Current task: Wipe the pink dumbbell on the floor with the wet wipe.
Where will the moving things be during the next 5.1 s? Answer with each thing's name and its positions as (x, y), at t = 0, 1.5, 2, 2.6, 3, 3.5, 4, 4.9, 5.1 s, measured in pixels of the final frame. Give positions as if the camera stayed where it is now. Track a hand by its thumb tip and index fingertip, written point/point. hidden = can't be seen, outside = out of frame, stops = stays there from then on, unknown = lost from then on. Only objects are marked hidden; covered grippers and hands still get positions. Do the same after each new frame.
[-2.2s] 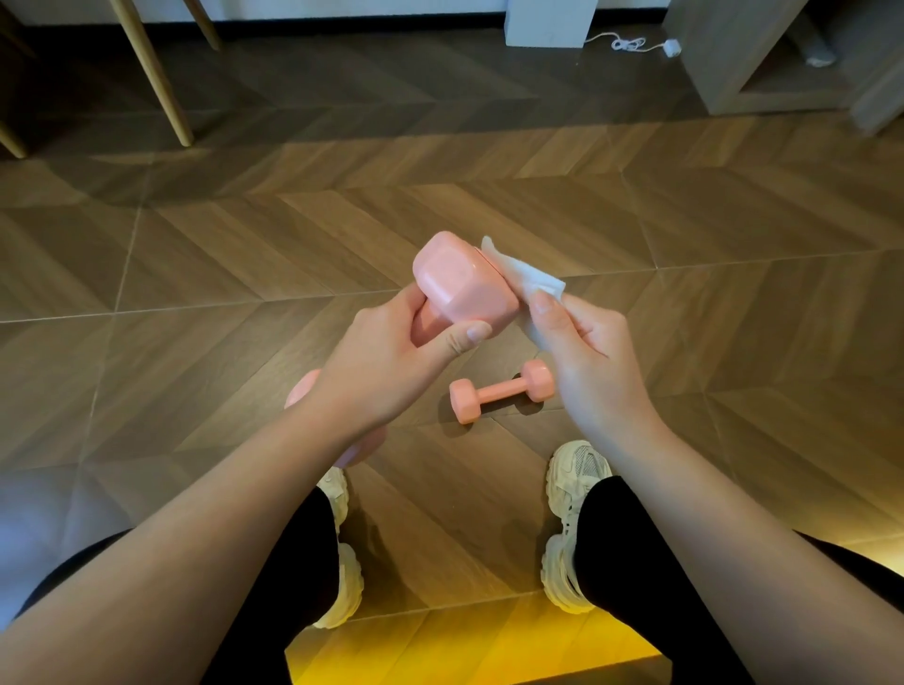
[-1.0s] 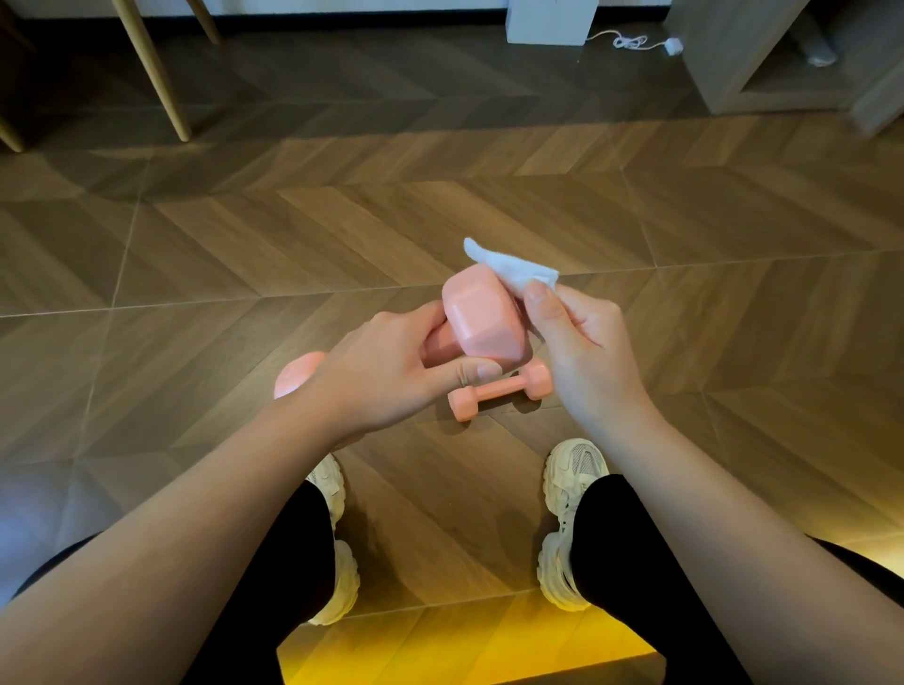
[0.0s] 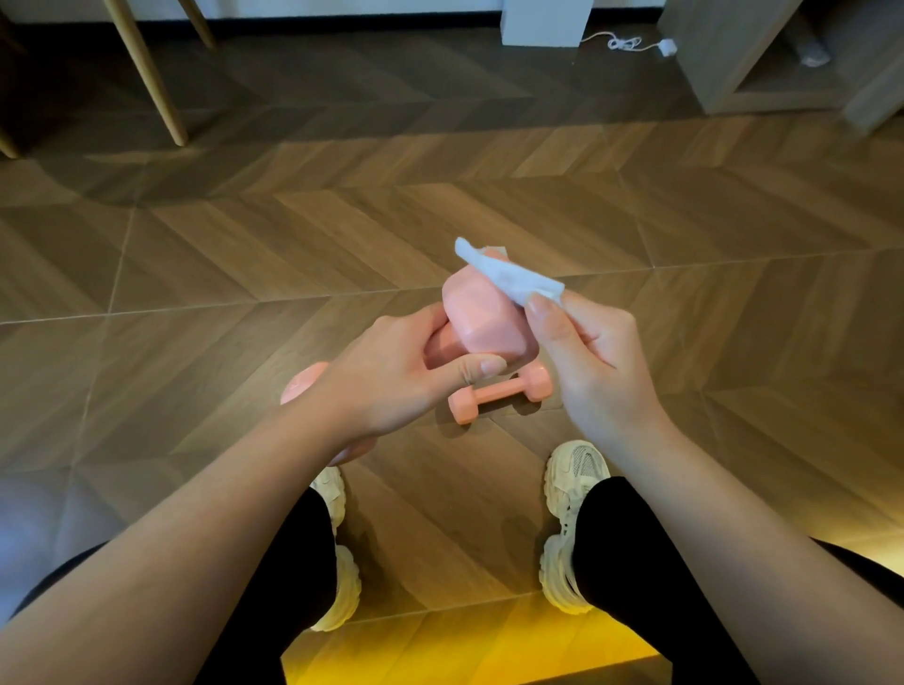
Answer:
pink dumbbell: (429, 352) (412, 325) (421, 354) (410, 329) (422, 351) (422, 349) (411, 340) (410, 356) (419, 300)
white wet wipe: (513, 277) (526, 278) (525, 275) (525, 282) (513, 286) (527, 278) (514, 292) (519, 345) (469, 370)
left hand: (501, 355)/(477, 346) (483, 307)/(455, 317) (497, 356)/(479, 345) (471, 318)/(451, 325) (493, 356)/(468, 337) (494, 349)/(473, 335) (479, 330)/(447, 327) (468, 399)/(432, 330) (456, 339)/(414, 359)
right hand: (538, 294)/(512, 338) (536, 296)/(555, 355) (547, 289)/(520, 325) (545, 296)/(524, 346) (533, 301)/(509, 345) (546, 290)/(522, 327) (528, 304)/(520, 356) (478, 354)/(465, 365) (501, 313)/(486, 332)

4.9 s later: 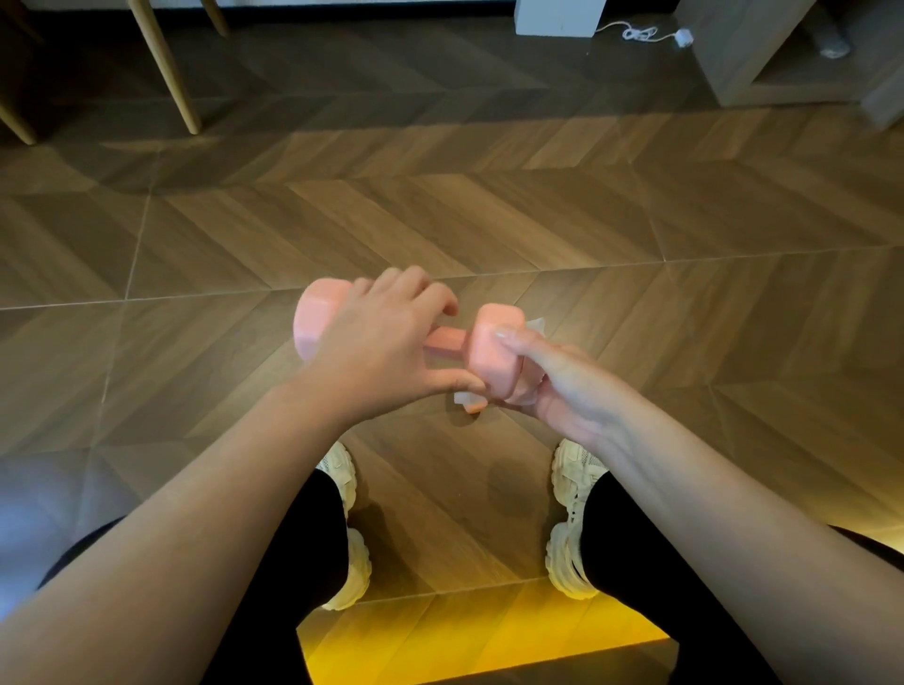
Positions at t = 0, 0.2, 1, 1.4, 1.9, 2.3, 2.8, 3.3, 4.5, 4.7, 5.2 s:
pink dumbbell: (428, 340) (437, 286) (360, 283) (384, 278) (372, 290) (384, 288) (380, 293) stops
white wet wipe: (534, 331) (485, 355) (436, 291) (482, 315) (481, 312) (484, 345) (480, 343) (488, 332) (496, 305) (485, 310) (495, 305)
left hand: (485, 382)/(448, 315) (475, 322)/(433, 342) (369, 237)/(349, 263) (392, 219)/(378, 253) (370, 233)/(353, 257) (396, 234)/(376, 262) (388, 237)/(370, 264) (383, 231)/(362, 257) stops
right hand: (495, 337)/(480, 350) (518, 298)/(501, 318) (440, 333)/(428, 271) (458, 314)/(436, 312) (453, 312)/(431, 311) (437, 317)/(430, 330) (443, 302)/(432, 320) (440, 319)/(433, 316) (448, 315)/(429, 316) (434, 327)/(428, 319) (456, 293)/(417, 337)

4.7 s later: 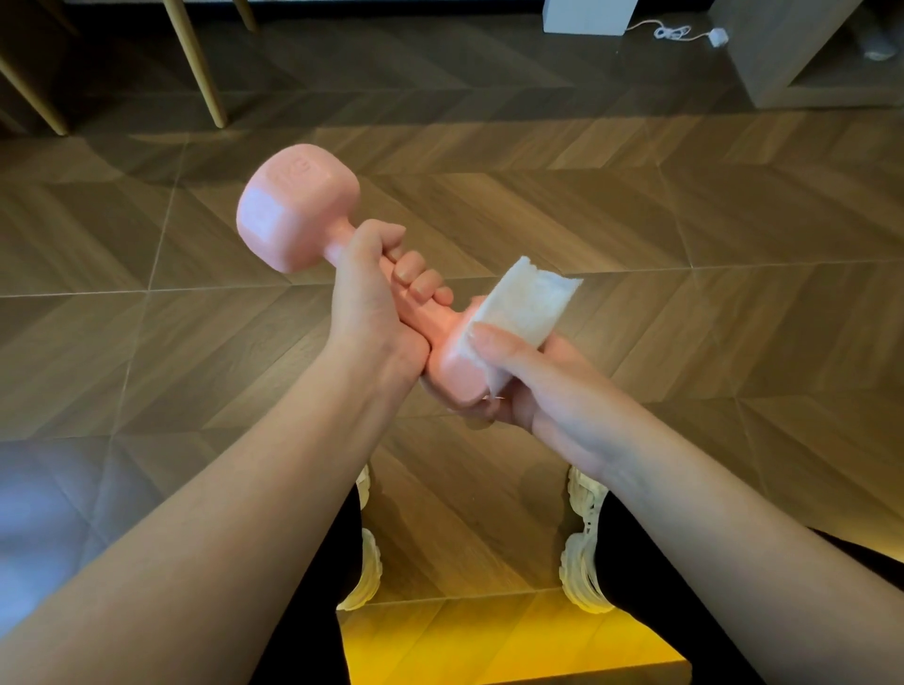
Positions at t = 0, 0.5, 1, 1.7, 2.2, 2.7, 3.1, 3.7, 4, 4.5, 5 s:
white wet wipe: (520, 315) (530, 309) (528, 310) (520, 319) (530, 306) (530, 314) (541, 310) (522, 309) (517, 318) (507, 314) (519, 313)
left hand: (408, 232)/(387, 258) (412, 227)/(391, 254) (409, 226)/(392, 254) (395, 235)/(379, 259) (412, 226)/(394, 253) (407, 213)/(395, 241) (401, 220)/(387, 252) (400, 238)/(386, 263) (393, 236)/(381, 263) (393, 238)/(380, 266) (392, 224)/(384, 257)
right hand: (467, 331)/(458, 322) (491, 296)/(445, 339) (478, 297)/(445, 339) (464, 336)/(449, 321) (476, 302)/(454, 317) (483, 324)/(447, 324) (484, 319)/(450, 319) (466, 315)/(466, 315) (468, 353)/(463, 314) (463, 339)/(469, 333) (467, 322)/(453, 323)

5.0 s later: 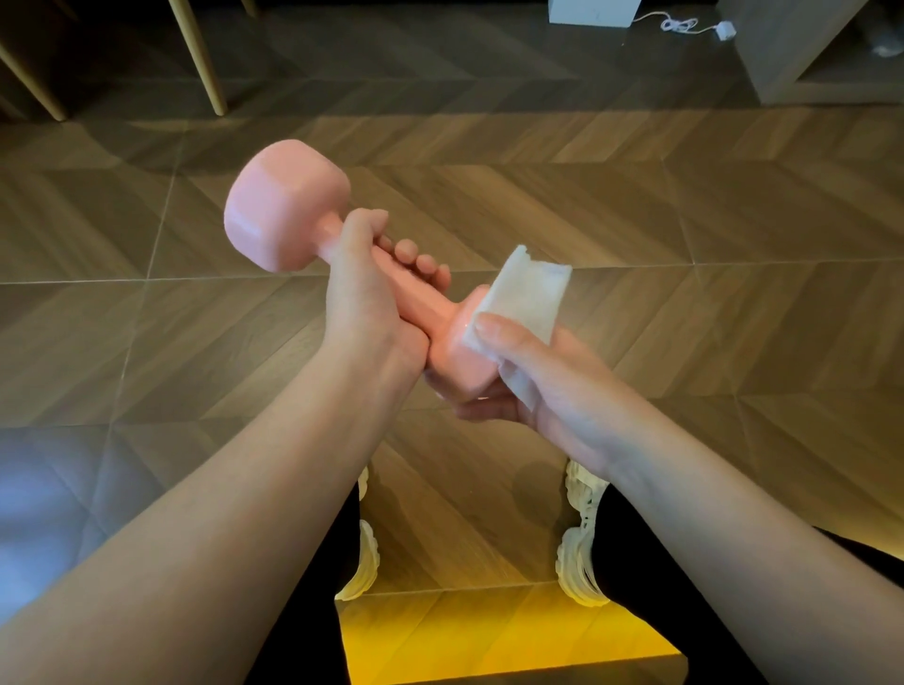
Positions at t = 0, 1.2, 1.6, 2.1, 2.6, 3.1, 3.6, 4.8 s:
white wet wipe: (521, 306) (542, 304) (528, 303) (509, 305) (510, 305) (523, 307) (508, 308) (536, 310)
right hand: (469, 315)/(455, 316) (498, 309)/(456, 329) (484, 295)/(460, 335) (466, 321)/(463, 314) (461, 310)/(454, 315) (477, 297)/(457, 317) (462, 315)/(456, 313) (503, 288)/(467, 324)

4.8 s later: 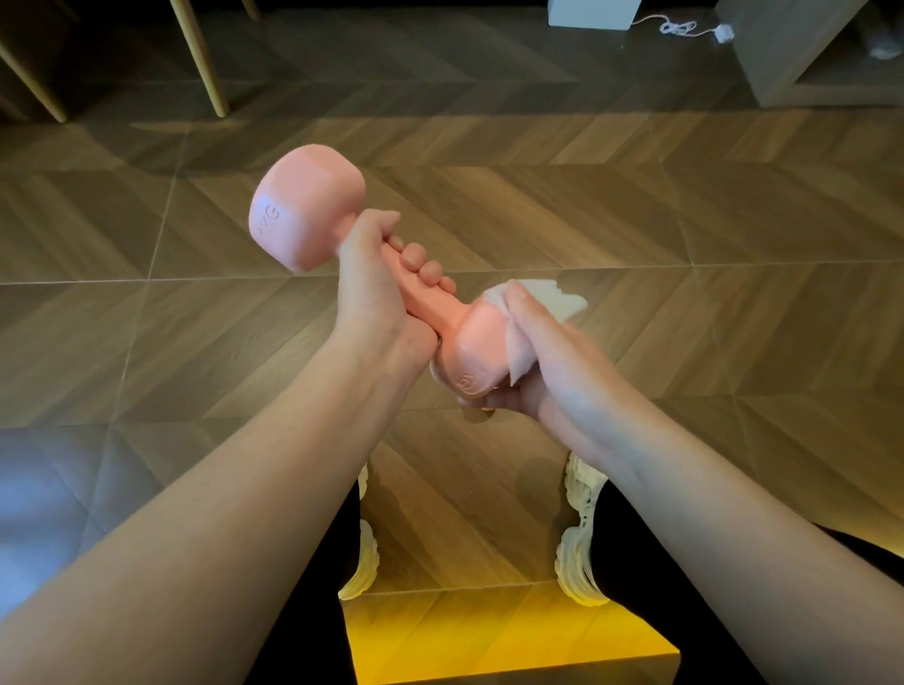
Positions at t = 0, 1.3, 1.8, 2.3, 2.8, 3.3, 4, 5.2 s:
pink dumbbell: (404, 281) (411, 295) (399, 300) (388, 293) (394, 292) (405, 290) (417, 287) (409, 281)
white wet wipe: (534, 308) (548, 342) (519, 328) (517, 308) (506, 303) (512, 308) (532, 303) (538, 317)
left hand: (405, 217)/(391, 247) (416, 228)/(397, 254) (401, 244)/(384, 267) (394, 238)/(376, 258) (397, 231)/(382, 257) (409, 226)/(395, 254) (427, 226)/(412, 251) (421, 217)/(399, 242)
right hand: (501, 287)/(465, 322) (505, 295)/(462, 337) (482, 294)/(443, 333) (473, 281)/(446, 312) (459, 307)/(456, 305) (473, 311)/(445, 328) (488, 320)/(465, 330) (514, 283)/(473, 312)

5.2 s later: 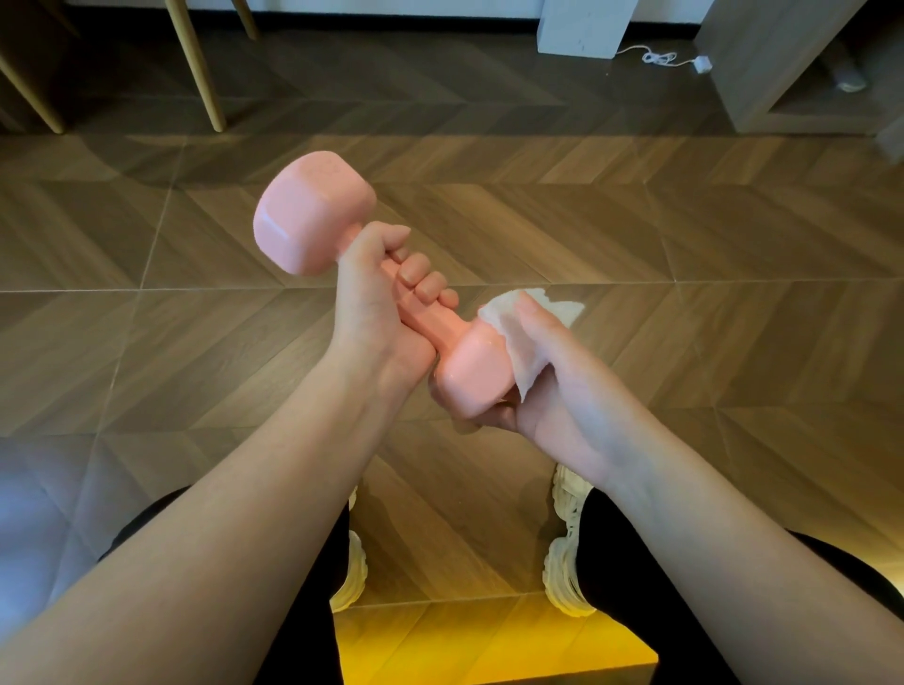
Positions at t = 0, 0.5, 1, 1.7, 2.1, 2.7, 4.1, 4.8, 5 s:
pink dumbbell: (401, 294) (398, 290) (396, 288) (391, 295) (406, 293) (392, 284) (404, 291) (437, 309) (431, 306)
white wet wipe: (523, 329) (524, 326) (531, 353) (521, 328) (532, 354) (527, 323) (537, 342) (527, 350) (526, 350)
left hand: (413, 235)/(392, 258) (408, 227)/(386, 253) (412, 228)/(390, 255) (397, 234)/(379, 260) (413, 229)/(398, 255) (390, 216)/(382, 251) (410, 224)/(389, 250) (473, 258)/(447, 281) (462, 254)/(440, 280)
right hand: (500, 298)/(462, 324) (483, 363)/(465, 307) (507, 306)/(452, 334) (477, 344)/(456, 325) (507, 304)/(454, 342) (485, 312)/(457, 321) (517, 303)/(467, 309) (475, 334)/(555, 279) (478, 334)/(494, 344)

